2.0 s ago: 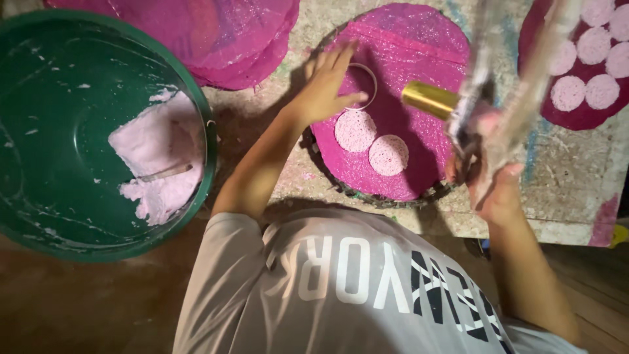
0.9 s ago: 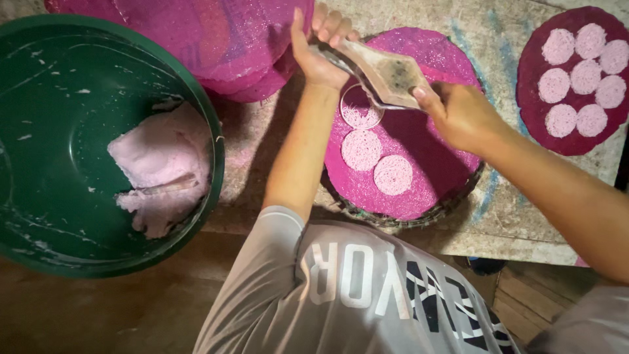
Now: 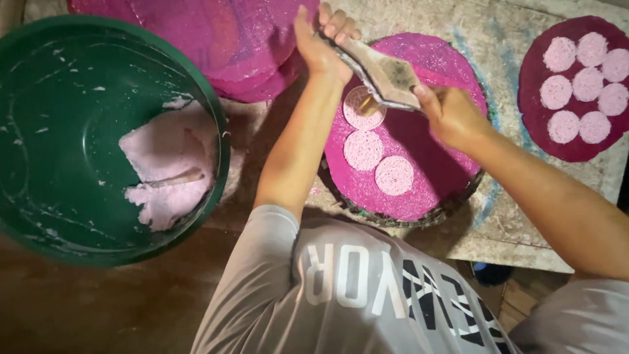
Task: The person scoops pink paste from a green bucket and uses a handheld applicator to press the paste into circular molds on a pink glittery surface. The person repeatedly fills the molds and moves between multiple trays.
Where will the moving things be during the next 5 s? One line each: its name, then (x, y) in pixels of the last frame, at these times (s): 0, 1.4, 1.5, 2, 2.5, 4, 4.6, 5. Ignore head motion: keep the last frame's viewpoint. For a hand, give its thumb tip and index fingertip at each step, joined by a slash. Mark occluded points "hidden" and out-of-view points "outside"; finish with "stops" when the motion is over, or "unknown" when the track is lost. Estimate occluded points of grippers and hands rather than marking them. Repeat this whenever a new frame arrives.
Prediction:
metal hand press with brass barrel: (387, 81) (488, 129) (491, 134) (519, 153) (420, 221) outside outside (83, 186)
white ring mold: (365, 108) (357, 114) (357, 114) (351, 101) (382, 56) stops
paste-covered spatula: (173, 180) (173, 180) (173, 180) (173, 180) (173, 180) (109, 162) (156, 184) (101, 178)
left hand: (303, 3)/(323, 22) (344, 129)/(362, 106) (343, 129)/(360, 108) (362, 113)/(337, 53) (430, 292)/(483, 220) (14, 201)/outside outside (107, 182)/(60, 152)
right hand: (417, 89)/(425, 111) (499, 169)/(463, 164) (502, 175)/(466, 170) (520, 188)/(480, 170) (458, 268)/(482, 233) (146, 156)/(136, 148) (182, 176)/(167, 169) (149, 171)/(126, 159)

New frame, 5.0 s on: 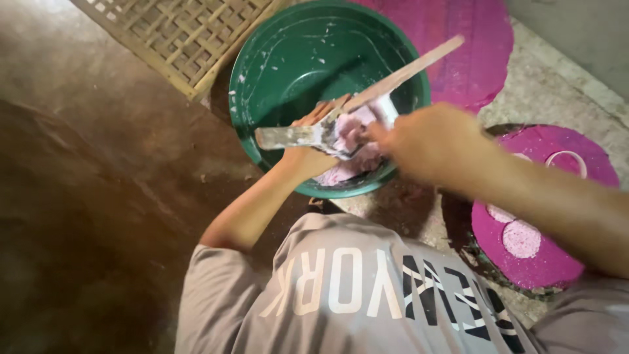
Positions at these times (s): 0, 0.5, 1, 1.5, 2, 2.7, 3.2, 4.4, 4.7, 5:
metal hand press with brass barrel: (339, 130) (320, 99) (330, 83) (345, 125) (343, 122) (311, 89) (292, 65) (545, 260) (619, 298) outside
paste-covered spatula: (364, 133) (337, 90) (371, 126) (362, 133) (357, 132) (349, 93) (335, 164) (350, 154) stops
round woven tray with pink mesh liner: (545, 208) (545, 208) (545, 208) (545, 208) (545, 208) (545, 208) (545, 208) (545, 208) (497, 205) (509, 214)
left hand: (359, 137)/(350, 100) (326, 103)/(317, 75) (335, 95)/(325, 52) (356, 134)/(356, 98) (342, 135)/(351, 87) (317, 100)/(305, 65) (308, 98)/(309, 81) (508, 256)/(543, 246) (494, 130)/(477, 132) (449, 160)/(442, 146)
right hand: (407, 148)/(384, 130) (397, 160)/(377, 108) (391, 148)/(386, 126) (385, 147)/(376, 132) (385, 153)/(375, 135) (382, 135)/(378, 122) (379, 155)/(370, 117) (567, 340)/(508, 280) (578, 342)/(568, 294) (585, 341)/(576, 295)

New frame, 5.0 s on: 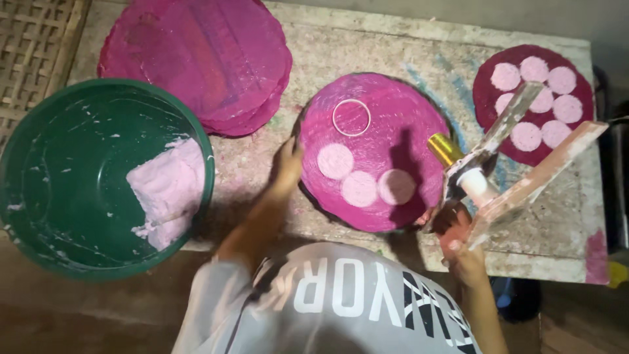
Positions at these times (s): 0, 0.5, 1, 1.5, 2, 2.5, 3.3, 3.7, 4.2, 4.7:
metal hand press with brass barrel: (475, 184) (465, 186) (423, 178) (388, 154) (372, 150) (364, 140) (373, 136) (447, 154) (516, 193) (499, 188)
white ring mold: (351, 117) (345, 148) (350, 158) (350, 158) (350, 158) (350, 158) (350, 158) (356, 161) (385, 149) (394, 153)
round woven tray with pink mesh liner: (374, 152) (388, 148) stops
left hand: (302, 139)/(293, 128) (332, 145)/(333, 134) (359, 125)/(364, 119) (322, 103)/(335, 93) (311, 104)/(321, 102) (305, 79)/(320, 85) (317, 75)/(332, 84) (352, 183)/(360, 126) (375, 175)/(394, 119) (412, 149)/(413, 109)
right hand: (450, 241)/(441, 197) (442, 245)/(434, 203) (450, 229)/(409, 217) (432, 167)/(418, 200) (402, 160)/(410, 200) (391, 156)/(395, 186) (401, 151)/(400, 173) (478, 193)/(442, 184) (540, 242)/(506, 208) (525, 230)/(479, 213)

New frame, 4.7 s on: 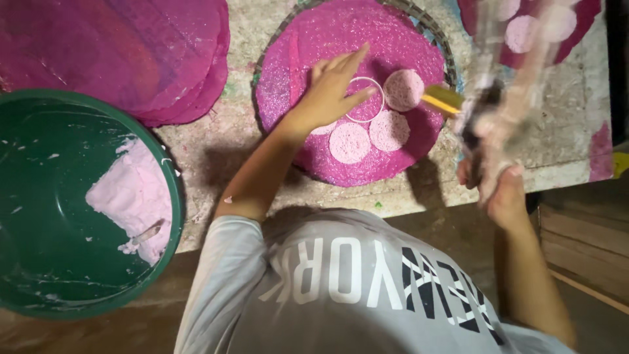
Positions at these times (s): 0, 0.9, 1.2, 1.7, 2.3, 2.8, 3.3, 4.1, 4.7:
metal hand press with brass barrel: (489, 116) (388, 88) (375, 74) (391, 71) (399, 70) (448, 84) (483, 105) (499, 109) (327, 125)
white ring mold: (362, 99) (362, 103) (362, 103) (362, 103) (362, 103) (362, 103) (362, 103) (356, 97) (214, 33)
left hand: (382, 89)/(374, 35) (306, 32)/(325, 48) (289, 7)/(310, 29) (309, 8)/(331, 26) (332, 40)/(352, 52) (356, 114)/(364, 96) (346, 129)/(359, 105) (359, 124)/(354, 57) (314, 178)/(297, 112)
right hand: (523, 166)/(469, 148) (422, 92)/(433, 120) (405, 84)/(411, 100) (424, 78)/(427, 102) (431, 83)/(433, 109) (476, 111)/(443, 126) (496, 136)/(458, 133) (506, 147)/(467, 137) (365, 179)/(361, 145)

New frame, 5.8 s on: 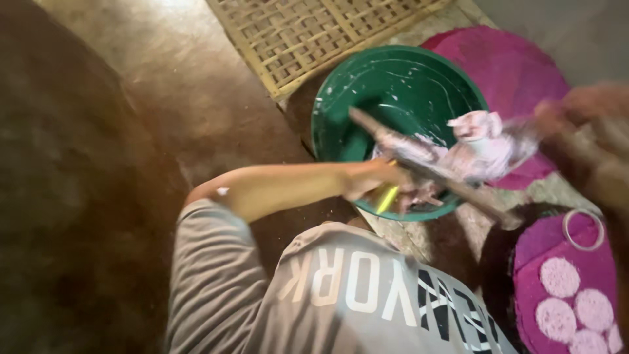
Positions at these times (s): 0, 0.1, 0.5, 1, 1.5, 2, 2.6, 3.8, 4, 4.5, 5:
metal hand press with brass barrel: (452, 162) (450, 106) (487, 44) (358, 50) (343, 89) (346, 85) (386, 116) (380, 119) (374, 112) (355, 76) (382, 74)
paste-covered spatula: (425, 199) (425, 199) (425, 199) (425, 199) (417, 118) (400, 166) (401, 131) (401, 132) (403, 121) (401, 89) (407, 92)
left hand: (405, 177)/(425, 175) (439, 139)/(449, 130) (478, 65)/(471, 52) (369, 63)/(364, 38) (366, 88)/(358, 59) (368, 90)/(361, 60) (398, 130)/(404, 102) (380, 134)/(392, 110) (382, 120)/(392, 94) (368, 79)/(369, 55) (381, 80)/(388, 50)

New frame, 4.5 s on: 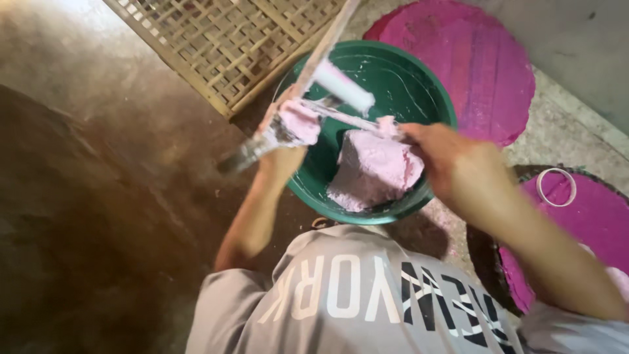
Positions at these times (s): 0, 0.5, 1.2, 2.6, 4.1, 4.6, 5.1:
metal hand press with brass barrel: (300, 116) (327, 106) (452, 177) (592, 346) (603, 317) (584, 274) (577, 270)
paste-covered spatula: (352, 119) (360, 105) (345, 182) stops
round woven tray with pink mesh liner: (568, 251) (568, 251) (568, 251) (522, 258) (558, 278) stops
left hand: (315, 114)/(308, 92) (329, 111)/(326, 83) (405, 213)/(422, 196) (470, 198)/(477, 187) (600, 232)/outside (556, 187)/(572, 190) (540, 186)/(556, 195)
right hand: (416, 147)/(404, 128) (388, 148)/(385, 132) (532, 177)/(527, 122) outside outside/(556, 334) (623, 313)/(564, 321) (606, 300)/(567, 322)

